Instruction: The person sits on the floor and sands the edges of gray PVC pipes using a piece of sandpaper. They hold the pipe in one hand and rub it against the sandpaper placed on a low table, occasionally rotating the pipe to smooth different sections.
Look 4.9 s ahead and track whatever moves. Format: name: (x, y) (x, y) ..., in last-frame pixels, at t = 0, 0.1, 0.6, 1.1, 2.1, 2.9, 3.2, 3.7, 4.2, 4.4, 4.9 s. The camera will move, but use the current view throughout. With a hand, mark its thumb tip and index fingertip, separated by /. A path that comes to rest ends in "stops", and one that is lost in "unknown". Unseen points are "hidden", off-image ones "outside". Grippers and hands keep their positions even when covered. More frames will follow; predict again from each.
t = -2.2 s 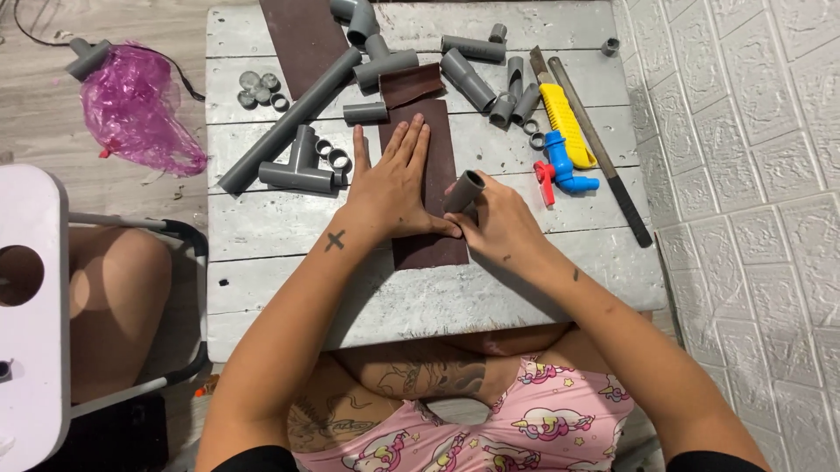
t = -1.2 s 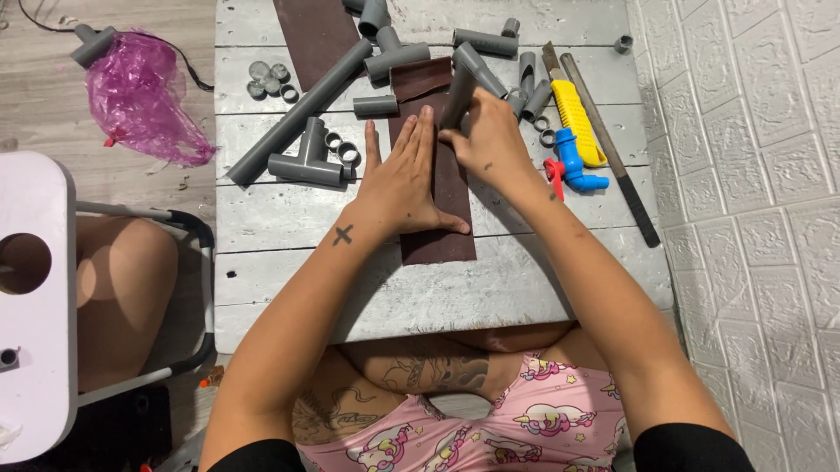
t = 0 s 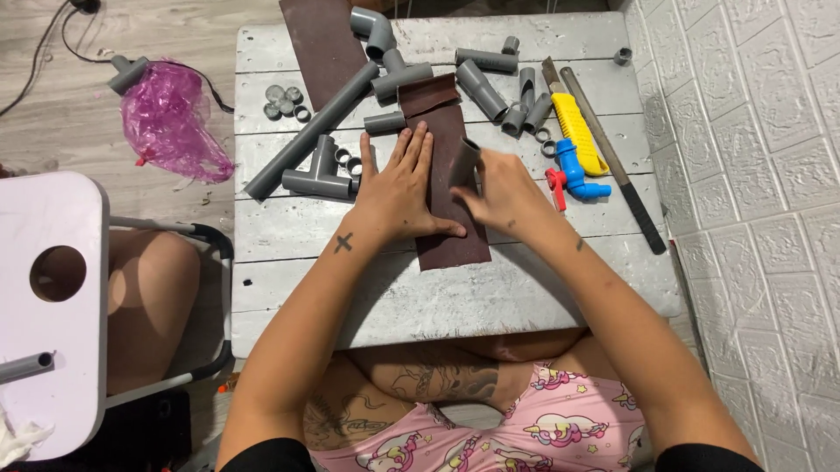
gray PVC pipe with an angled cut end: (463, 167) (467, 194) (456, 150) (456, 109) (460, 139) (474, 120) (450, 127) (465, 105) (448, 75) (497, 80) (484, 214)
left hand: (463, 230)/(428, 137) (462, 230)/(428, 136) (463, 230)/(426, 136) (464, 232)/(428, 135) (467, 231)/(428, 134) (462, 229)/(425, 133) (464, 232)/(427, 135) (462, 231)/(427, 134) (460, 235)/(421, 131) (470, 207)/(429, 132) (425, 162)/(439, 103)
right hand: (456, 191)/(467, 174) (454, 213)/(461, 197) (438, 174)/(460, 159) (443, 144)/(456, 128) (444, 161)/(460, 145) (455, 151)/(469, 132) (434, 157)/(450, 138) (450, 137)/(465, 118) (439, 108)/(448, 96) (440, 117)/(451, 115) (534, 233)/(462, 247)

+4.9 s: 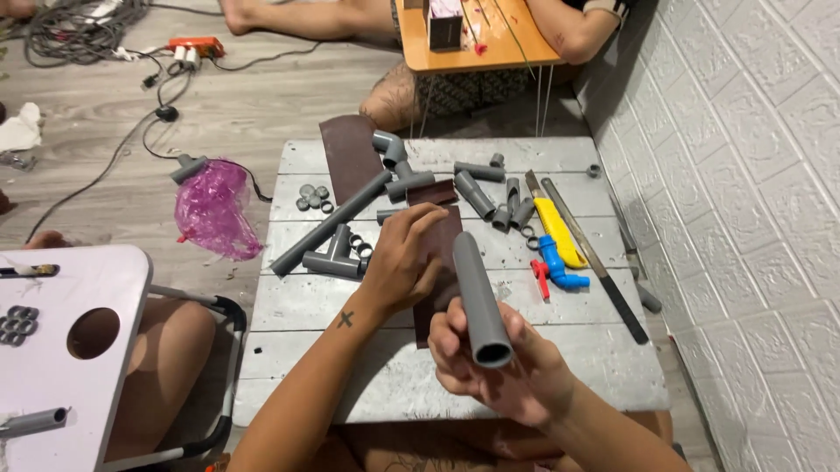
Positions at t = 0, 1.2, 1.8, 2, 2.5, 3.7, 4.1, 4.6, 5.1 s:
gray PVC pipe with an angled cut end: (479, 299) (436, 229) (444, 237) (444, 237) (412, 215) (429, 235) (426, 237) stops
small folded piece of brown sandpaper: (432, 194) (432, 194) (432, 194) (432, 194) (432, 194) (463, 225) (458, 228) stops
left hand: (434, 251)/(447, 207) (429, 249)/(442, 203) (441, 261)/(458, 220) (442, 263)/(460, 223) (420, 236)/(426, 203) (442, 244)/(439, 215) (438, 243)/(438, 215) (440, 244)/(438, 222) (443, 249)/(443, 223)
right hand: (521, 317)/(461, 327) (457, 243)/(454, 195) (468, 224)/(470, 206) (466, 223)/(473, 212) (470, 221)/(463, 182) (460, 241)/(470, 232) (461, 243)/(445, 204) (463, 253)/(446, 210) (465, 256)/(445, 205)

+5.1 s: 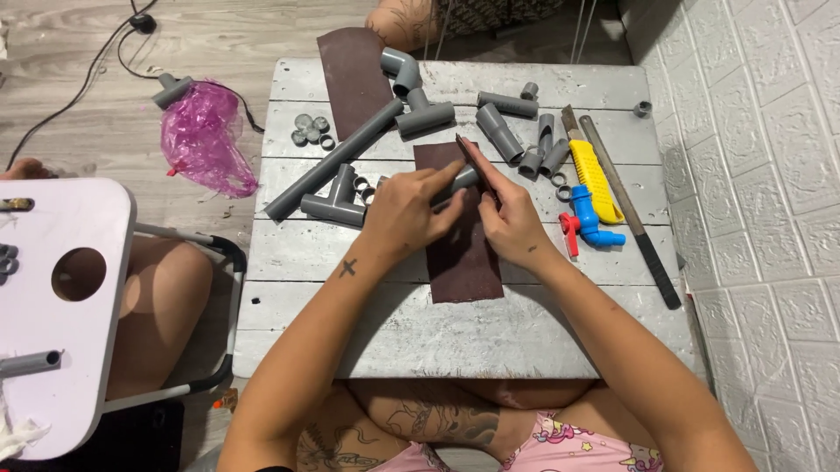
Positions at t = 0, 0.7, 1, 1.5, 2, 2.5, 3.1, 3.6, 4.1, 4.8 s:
left hand: (461, 195)/(462, 165) (454, 187)/(451, 150) (455, 184)/(457, 152) (448, 182)/(451, 150) (453, 182)/(453, 149) (451, 181)/(453, 150) (459, 191)/(462, 160) (454, 182)/(456, 151) stops
right hand: (487, 203)/(466, 143) (484, 195)/(468, 137) (481, 184)/(467, 138) (477, 185)/(460, 142) (479, 191)/(467, 139) (479, 192)/(466, 141) (481, 188)/(469, 138) (483, 188)/(469, 138) (492, 186)/(489, 131) (485, 183)/(477, 133)

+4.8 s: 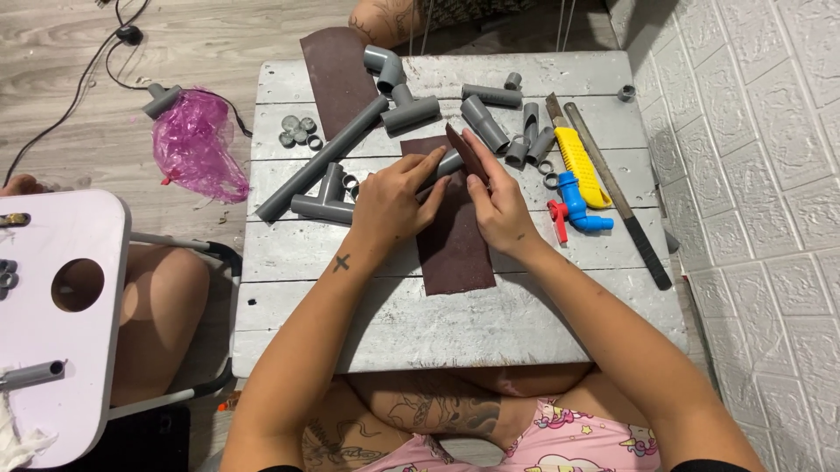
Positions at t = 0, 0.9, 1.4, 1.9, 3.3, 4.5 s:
right hand: (474, 177)/(463, 128) (473, 183)/(460, 132) (476, 179)/(464, 127) (475, 185)/(455, 136) stops

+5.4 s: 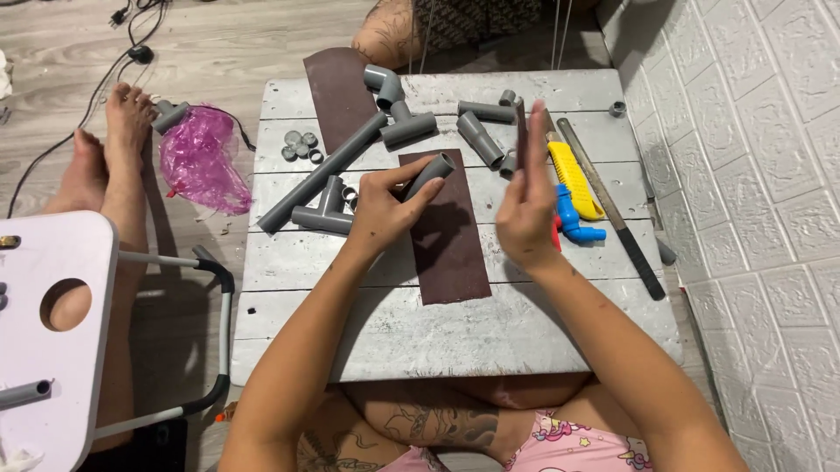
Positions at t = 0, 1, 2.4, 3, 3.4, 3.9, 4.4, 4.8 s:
gray PVC pipe with an angled cut end: (424, 180) (421, 190) (430, 177) (436, 188) (436, 197) (438, 193) (433, 194) (427, 194)
small folded piece of brown sandpaper: (521, 135) (446, 167) (466, 156) (473, 158) (453, 167) (447, 171) stops
left hand: (441, 181)/(434, 155) (443, 190)/(434, 161) (430, 170)/(444, 156) (438, 183)/(452, 168) (454, 210)/(451, 184) (456, 203)/(443, 190) (449, 199)/(437, 205) (442, 195)/(441, 176)
right hand: (523, 165)/(535, 110) (473, 200)/(441, 145) (476, 176)/(461, 142) (489, 169)/(463, 146) (479, 181)/(454, 168) (479, 188)/(451, 173) (469, 191)/(443, 167) (471, 195)/(443, 171)

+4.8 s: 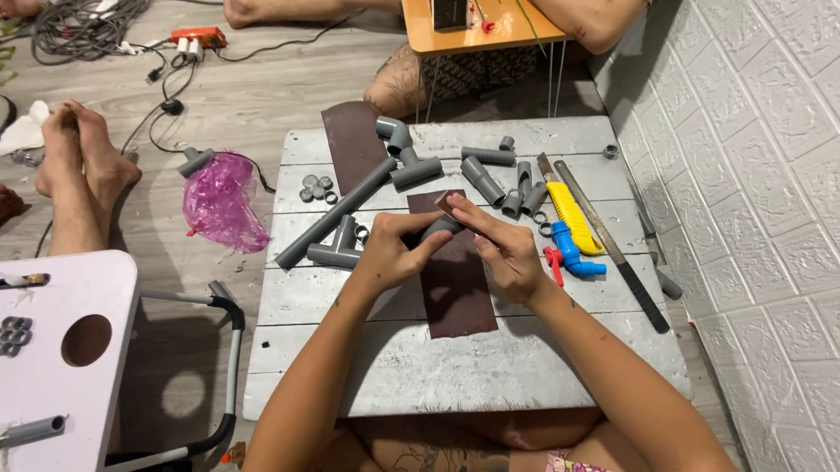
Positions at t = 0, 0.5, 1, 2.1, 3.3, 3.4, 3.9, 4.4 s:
gray PVC pipe with an angled cut end: (434, 232) (439, 232) (433, 221) (440, 226) (412, 191) (411, 187) (488, 221) (468, 223)
small folded piece of brown sandpaper: (453, 208) (450, 205) (456, 200) (462, 207) (487, 172) (462, 195) stops
left hand: (448, 233)/(447, 215) (455, 236)/(450, 237) (448, 223)/(444, 214) (455, 230)/(449, 209) (419, 195)/(423, 174) (419, 194)/(421, 174) (461, 232)/(450, 209) (420, 227)/(440, 208)
right hand: (476, 233)/(450, 211) (472, 232)/(450, 203) (472, 234)/(449, 199) (472, 236)/(456, 198) (489, 215)/(487, 170) (458, 229)/(467, 178) (464, 236)/(468, 199) (456, 236)/(467, 227)

